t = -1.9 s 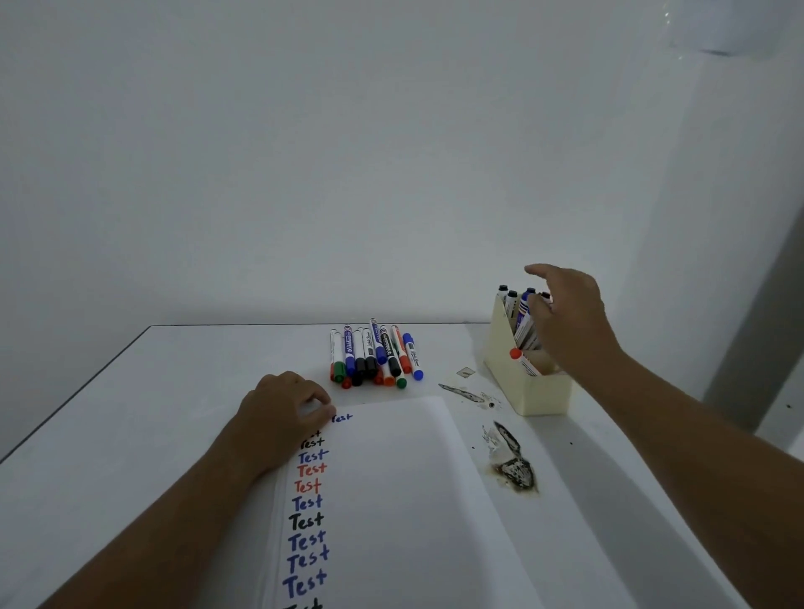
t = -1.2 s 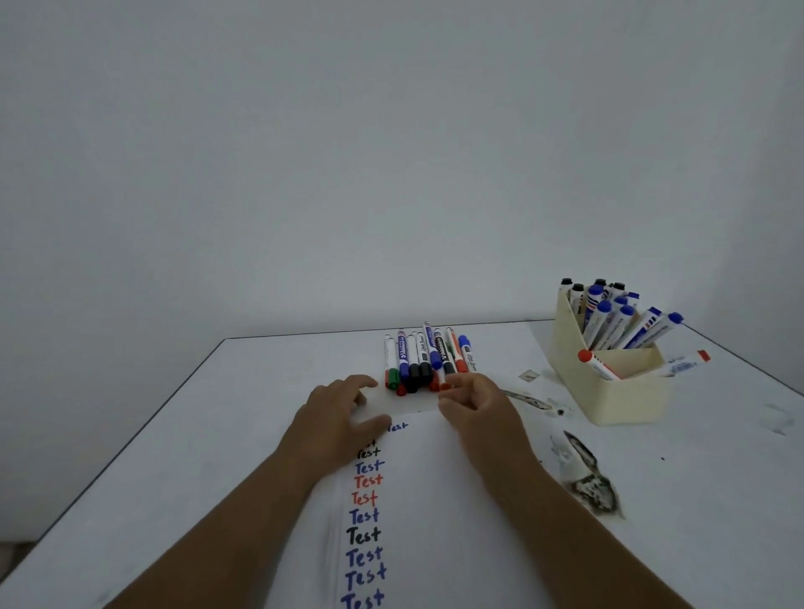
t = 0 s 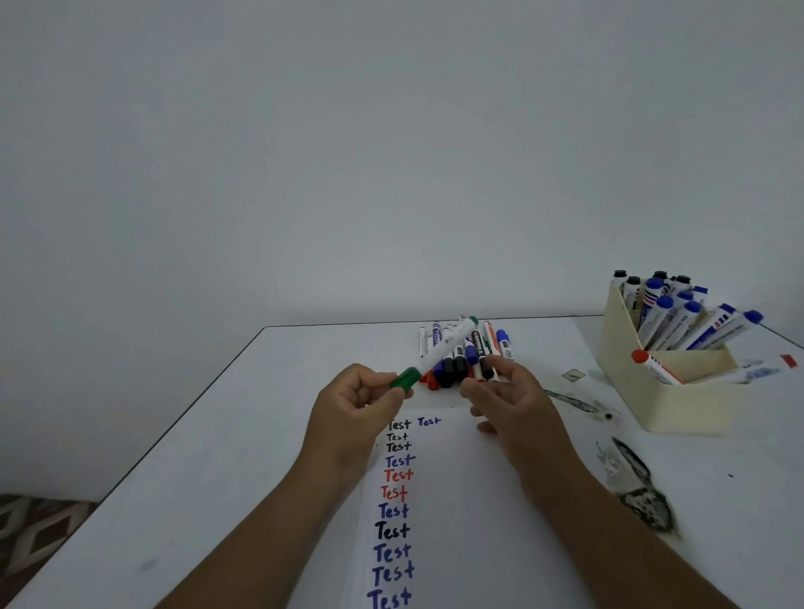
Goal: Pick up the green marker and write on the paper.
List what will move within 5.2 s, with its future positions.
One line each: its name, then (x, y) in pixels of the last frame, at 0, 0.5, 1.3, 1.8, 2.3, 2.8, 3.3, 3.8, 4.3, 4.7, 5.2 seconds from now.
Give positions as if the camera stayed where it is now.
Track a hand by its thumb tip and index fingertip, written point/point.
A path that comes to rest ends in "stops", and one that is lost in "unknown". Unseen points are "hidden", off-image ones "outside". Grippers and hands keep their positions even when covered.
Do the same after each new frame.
green marker: (436, 353) (451, 399) (436, 394) (460, 390) (453, 400) (451, 401) (457, 401) (461, 400) (458, 401) (466, 400) (476, 389)
green marker cap: (406, 379) (403, 421) (386, 416) (370, 417) (369, 416) (368, 416) (368, 415) (367, 415) (367, 416) (366, 416) (370, 400)
left hand: (400, 394)/(399, 387) (428, 413)/(436, 404) (426, 403)/(434, 394) (385, 408)/(386, 407) (385, 406)/(384, 405) (386, 406)/(385, 405) (385, 406)/(385, 404) (386, 406)/(385, 405) (386, 406)/(386, 403) (385, 408)/(384, 406) (379, 403)/(380, 376)
right hand: (462, 378)/(482, 354) (452, 399)/(454, 386) (447, 379)/(445, 377) (459, 373)/(457, 373) (436, 401)/(446, 390) (432, 403)/(444, 391) (437, 403)/(450, 392) (446, 402)/(454, 393) (443, 401)/(453, 392) (453, 402)/(459, 393) (460, 390)/(469, 379)

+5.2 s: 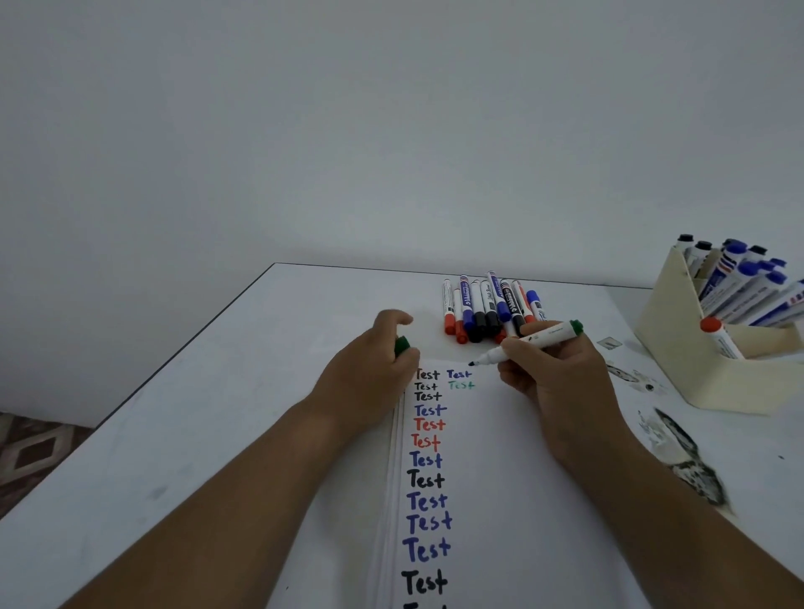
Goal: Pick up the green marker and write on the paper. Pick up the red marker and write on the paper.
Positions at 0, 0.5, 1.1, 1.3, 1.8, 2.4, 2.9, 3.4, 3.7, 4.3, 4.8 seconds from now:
green marker: (528, 343) (523, 338) (497, 351) (499, 349) (487, 353) (787, 230) (757, 316) (736, 304) stops
green marker cap: (401, 345) (434, 352) (440, 355) (442, 355) (437, 365) (712, 275) hidden hidden hidden hidden hidden
white marker with red end: hidden outside outside outside outside hidden hidden outside (764, 334) (748, 334) (737, 334)
left hand: (413, 348)/(414, 321) (438, 359)/(444, 355) (443, 359)/(454, 358) (446, 356)/(455, 356) (474, 378)/(464, 347) (464, 381)/(442, 345) (464, 380)/(445, 346) (465, 378)/(446, 346) (464, 378)/(445, 345) (467, 379)/(448, 344) (463, 374)/(444, 345)
right hand: (505, 343)/(514, 333) (514, 340)/(519, 327) (487, 352)/(496, 343) (493, 350)/(499, 340) (472, 357)/(482, 342) (801, 218)/outside (772, 309)/(757, 286) outside (773, 333)/(785, 296) (685, 307)/(677, 284) (512, 352)/(514, 336)

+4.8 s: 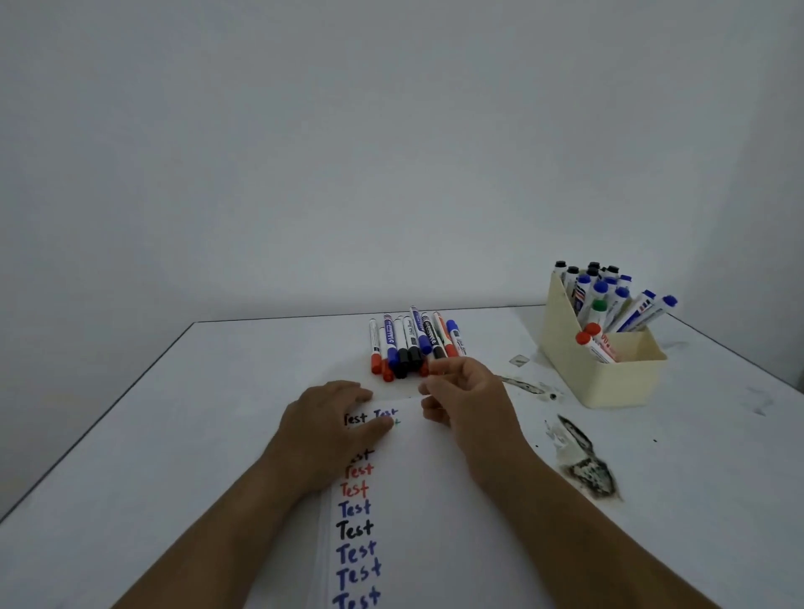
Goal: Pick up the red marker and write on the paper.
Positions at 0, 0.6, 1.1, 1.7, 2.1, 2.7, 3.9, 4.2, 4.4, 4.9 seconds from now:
slim red marker with small print: (374, 347) (374, 347) (347, 356) (406, 384) (406, 387) (428, 377) (429, 385) stops
red cap of slim marker: (376, 364) (376, 364) (369, 381) (358, 410) hidden hidden hidden hidden hidden (302, 407)
left hand: (387, 413)/(370, 386) (386, 374)/(382, 369) (336, 373)/(330, 376) (370, 409)/(379, 398) (380, 408)/(383, 417) (382, 439)/(358, 362) (339, 412)/(343, 402) (345, 414)/(341, 395) (346, 418)/(335, 390) (355, 428)/(330, 383)
right hand: (428, 384)/(429, 369) (421, 385)/(423, 372) (422, 384)/(425, 371) (416, 370)/(415, 370) (404, 389)/(401, 377) (426, 370)/(418, 367) (392, 403)/(400, 399) (403, 396)/(409, 394) (400, 399)/(408, 396) (396, 401)/(409, 397)

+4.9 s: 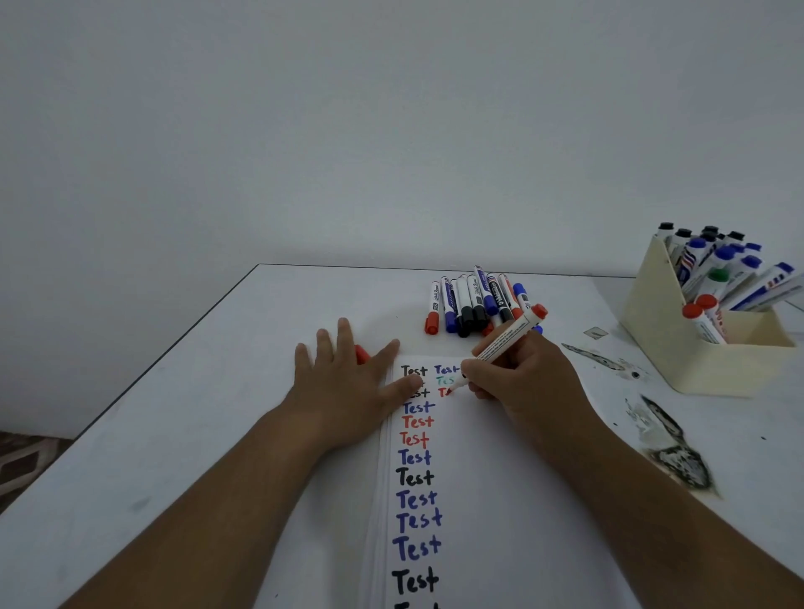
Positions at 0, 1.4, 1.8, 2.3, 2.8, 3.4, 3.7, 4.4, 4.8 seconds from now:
slim red marker with small print: (500, 347) (507, 342) (524, 336) (525, 336) (521, 334) (519, 332) (511, 338) (509, 342) (486, 355)
red cap of slim marker: (361, 354) (361, 354) (365, 349) (370, 343) (376, 337) (387, 335) (403, 341) (413, 353) (419, 355)
left hand: (417, 380)/(391, 333) (419, 380)/(391, 334) (367, 323)/(367, 303) (367, 317)/(372, 327) (392, 332)/(394, 338) (395, 337)/(392, 330) (407, 350)/(410, 330) (415, 355)/(420, 326) (422, 354)/(426, 357)
right hand: (462, 358)/(475, 356) (469, 357)/(483, 350) (489, 348)/(495, 344) (488, 344)/(494, 340) (484, 342)/(492, 329) (482, 342)/(494, 325) (485, 345)/(488, 331) (484, 343)/(490, 334) (458, 356)/(465, 345)

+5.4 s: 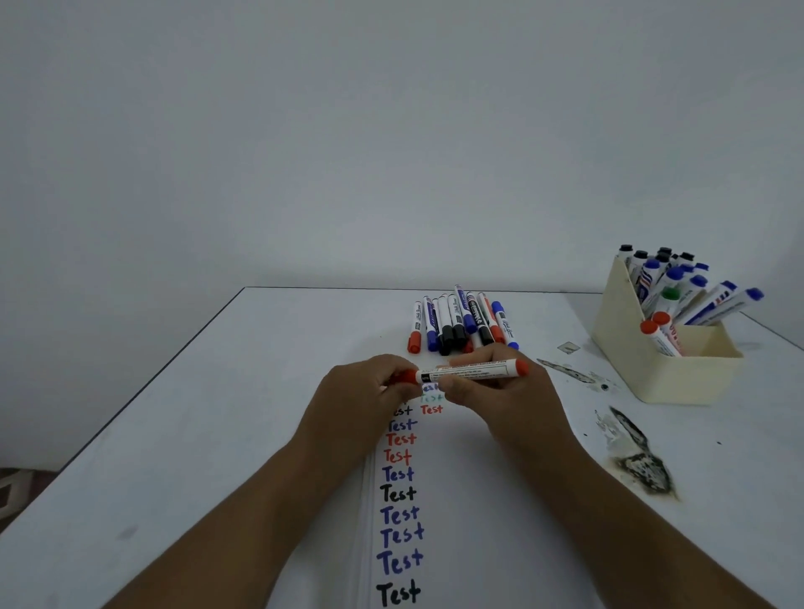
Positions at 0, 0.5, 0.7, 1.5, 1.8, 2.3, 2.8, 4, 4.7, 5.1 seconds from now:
slim red marker with small print: (465, 372) (589, 272) (685, 226) (678, 322) stops
red cap of slim marker: (406, 377) (527, 299) (612, 267) hidden hidden hidden hidden hidden hidden hidden
red White Board marker: (416, 326) (416, 326) (416, 326) (416, 326) (416, 326) (416, 326) (416, 326) (467, 371) (481, 360) (476, 365)
red cap of White Board marker: (413, 343) (413, 343) (413, 343) (413, 343) (413, 343) (413, 343) (413, 343) hidden hidden (374, 375)
left hand: (415, 378)/(417, 368) (420, 389)/(406, 348) (430, 406)/(417, 371) (440, 419)/(423, 370) (439, 415)/(420, 373) (435, 410)/(421, 370) (446, 368)/(426, 329) (451, 381)/(453, 380) (460, 372)/(459, 367) (425, 378)/(392, 378)
right hand: (440, 377)/(451, 364) (573, 273)/(637, 221) (673, 227)/(735, 171) (697, 331)/(688, 312) (642, 334)/(636, 305) (478, 362)/(478, 351) (477, 361)/(475, 351) (476, 358)/(470, 361) (478, 341)/(476, 359) (482, 335)/(474, 355)

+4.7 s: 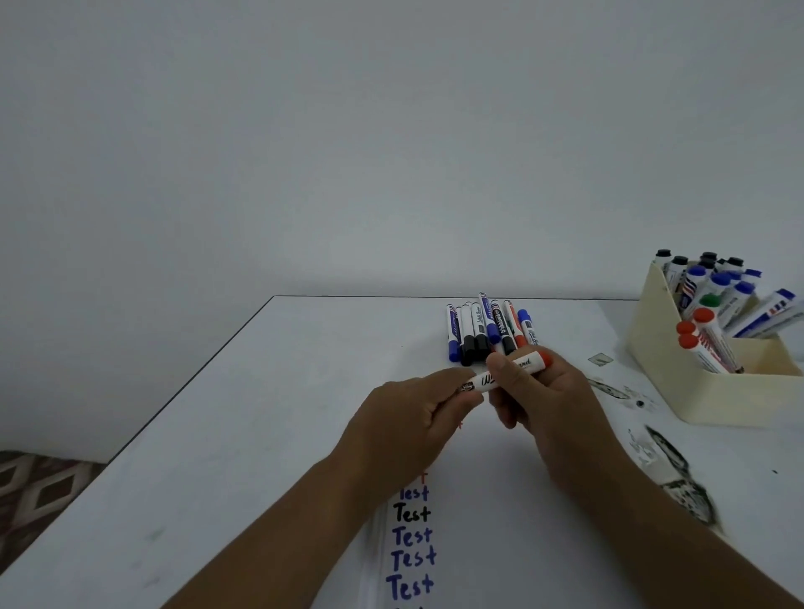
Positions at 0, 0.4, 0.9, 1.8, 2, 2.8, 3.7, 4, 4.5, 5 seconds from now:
red White Board marker: (500, 374) (496, 379) (497, 388) (494, 394) (493, 395) (500, 393) (506, 391) (518, 382) (518, 370) (499, 386)
red cap of White Board marker: hidden (387, 389) (390, 392) (395, 396) (400, 395) (382, 387) (382, 387) (389, 387) (402, 386) (421, 396)
left hand: (473, 389)/(474, 383) (437, 394)/(406, 393) (421, 396)/(394, 401) (429, 401)/(415, 367) (429, 398)/(413, 369) (431, 411)/(416, 368) (430, 413)/(416, 369) (412, 394)/(406, 363) (431, 389)/(417, 328) (451, 412)/(435, 330)
right hand: (492, 358)/(491, 375) (498, 350)/(490, 371) (457, 399)/(467, 387) (453, 404)/(469, 404) (453, 404)/(470, 403) (461, 406)/(478, 402) (470, 398)/(484, 397) (483, 390)/(491, 390) (484, 375)/(495, 362) (476, 388)/(482, 381)

